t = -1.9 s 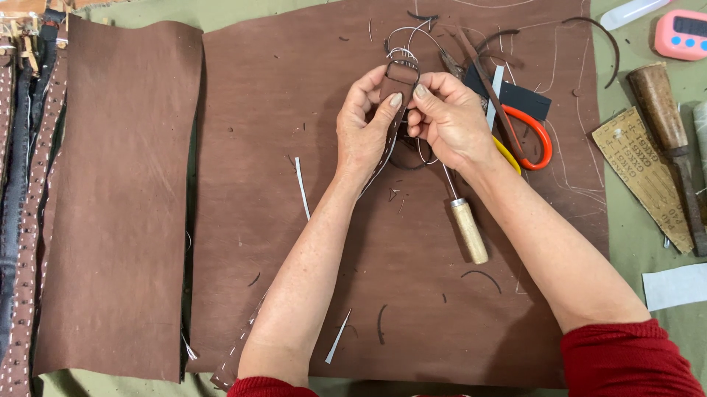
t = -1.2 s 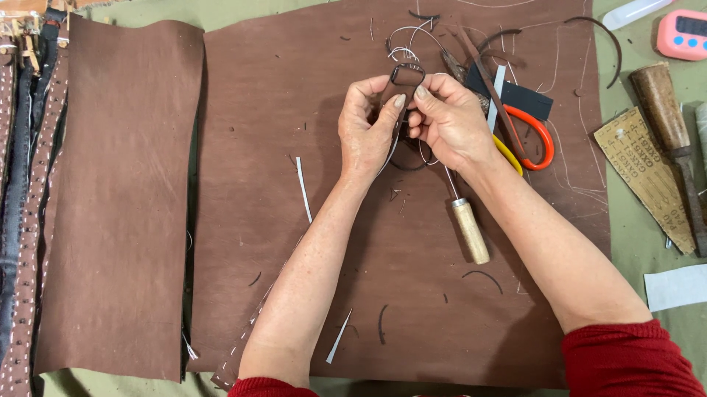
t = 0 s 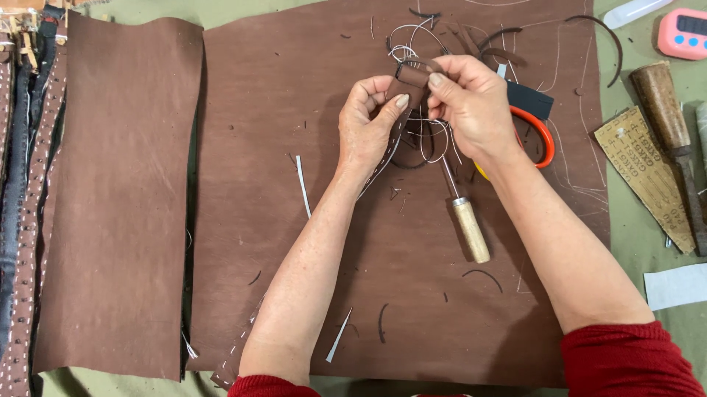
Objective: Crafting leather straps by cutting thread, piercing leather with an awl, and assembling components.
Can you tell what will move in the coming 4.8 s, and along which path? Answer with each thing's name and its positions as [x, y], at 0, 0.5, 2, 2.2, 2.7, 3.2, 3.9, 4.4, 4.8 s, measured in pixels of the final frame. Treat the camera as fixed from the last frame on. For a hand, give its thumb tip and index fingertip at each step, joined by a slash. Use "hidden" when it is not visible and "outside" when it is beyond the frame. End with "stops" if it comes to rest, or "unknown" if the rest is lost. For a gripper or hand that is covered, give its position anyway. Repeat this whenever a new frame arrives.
short thin brown leather strip: [486, 55] [470, 37] [450, 73] [451, 73] [449, 70] [446, 70] [448, 77] [448, 78] [443, 74]
right hand: [430, 79]/[430, 68] [467, 52]/[458, 50] [419, 91]/[421, 88] [417, 92]/[422, 88] [418, 91]/[416, 93] [419, 93]/[412, 91] [416, 90]/[417, 90] [412, 95]/[416, 91] [401, 104]/[399, 87]

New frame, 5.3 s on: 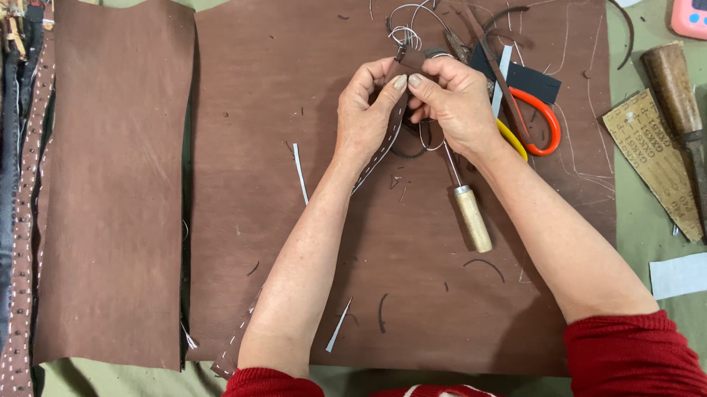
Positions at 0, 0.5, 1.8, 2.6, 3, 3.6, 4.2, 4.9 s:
short thin brown leather strip: [441, 53] [441, 49] [448, 54] [455, 58] [456, 62] stops
right hand: [409, 80]/[409, 72] [409, 77]/[413, 80] [415, 72]/[412, 74] [411, 72]/[411, 78] [410, 72]/[408, 71] [429, 54]/[416, 77] stops

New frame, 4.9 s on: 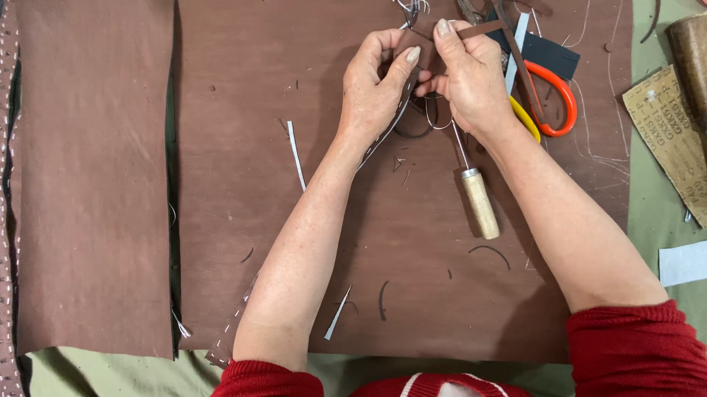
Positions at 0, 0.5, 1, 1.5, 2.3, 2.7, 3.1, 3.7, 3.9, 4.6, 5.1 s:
short thin brown leather strip: [476, 30] [478, 37] [497, 6] [508, 21] hidden hidden hidden hidden hidden [483, 69] [476, 64]
left hand: [413, 52]/[412, 42] [411, 51]/[410, 43] [410, 51]/[410, 39] [409, 50]/[409, 39] [402, 44]/[400, 30] [404, 43]/[402, 26] [409, 48]/[410, 34] [403, 46]/[401, 32] [410, 50]/[408, 34] [404, 47]/[402, 34] [401, 47]/[401, 33]
right hand: [438, 22]/[421, 43] [445, 19]/[435, 39] [462, 4]/[448, 29] outside/[465, 12] [431, 45]/[430, 41] [435, 43]/[435, 41] [429, 47]/[434, 35] [423, 49]/[415, 45] [419, 50]/[423, 59] [478, 13]/[477, 13] [471, 30]/[474, 27]

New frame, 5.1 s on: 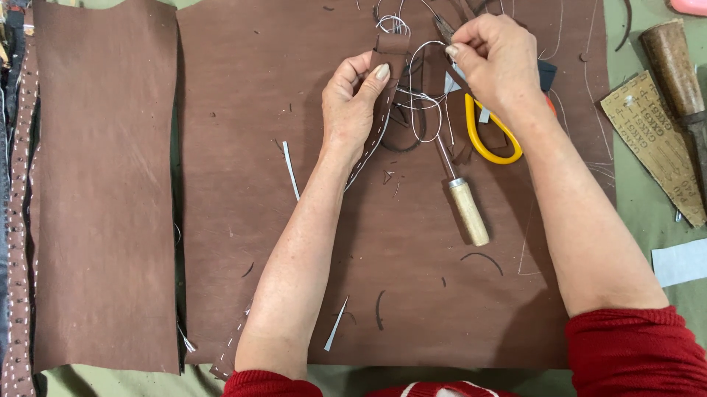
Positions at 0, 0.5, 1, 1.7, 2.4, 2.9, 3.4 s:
left hand: [385, 70]/[384, 57] [399, 78]/[398, 63] [400, 78]/[401, 66] stops
right hand: [451, 50]/[453, 47] [467, 41]/[471, 23] [467, 33]/[462, 33] [474, 37]/[475, 47] [470, 35]/[472, 40] [470, 35]/[470, 40] [469, 34]/[476, 43]

